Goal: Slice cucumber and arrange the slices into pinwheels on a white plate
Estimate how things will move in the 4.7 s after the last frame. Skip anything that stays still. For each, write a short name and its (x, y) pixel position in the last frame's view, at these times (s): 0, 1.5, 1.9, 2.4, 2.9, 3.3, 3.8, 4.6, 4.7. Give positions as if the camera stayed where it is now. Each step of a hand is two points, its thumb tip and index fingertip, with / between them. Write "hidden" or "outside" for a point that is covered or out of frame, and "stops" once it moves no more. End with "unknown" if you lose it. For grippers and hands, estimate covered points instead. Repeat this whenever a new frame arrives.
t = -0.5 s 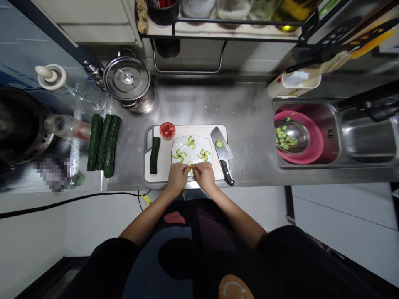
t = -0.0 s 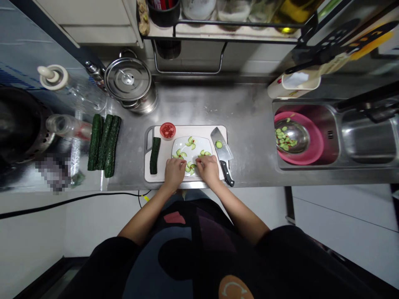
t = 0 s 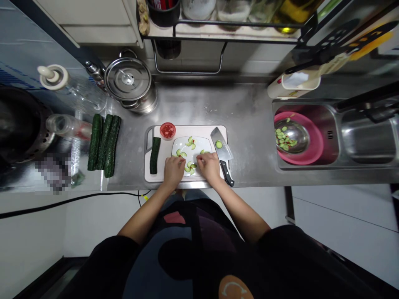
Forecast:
left hand: (183, 161)/(185, 162) (187, 143)/(188, 145) (193, 142)/(191, 145) (192, 141)/(190, 143) (186, 143)/(188, 141) (187, 144)/(190, 144) stops
right hand: (198, 159)/(195, 160) (195, 143)/(193, 146) (194, 144)/(192, 146) (193, 142)/(191, 144) (196, 141)/(195, 144) (195, 142)/(193, 144) stops

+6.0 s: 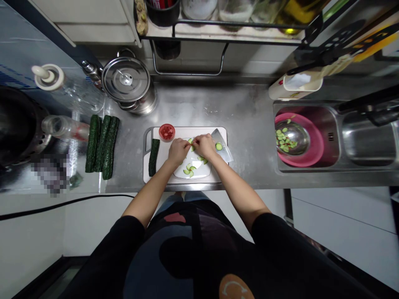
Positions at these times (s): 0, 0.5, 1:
left hand: (188, 145)/(190, 147) (187, 145)/(189, 147) (179, 144)/(181, 143)
right hand: (194, 142)/(193, 145) (196, 143)/(194, 145) (205, 143)/(201, 143)

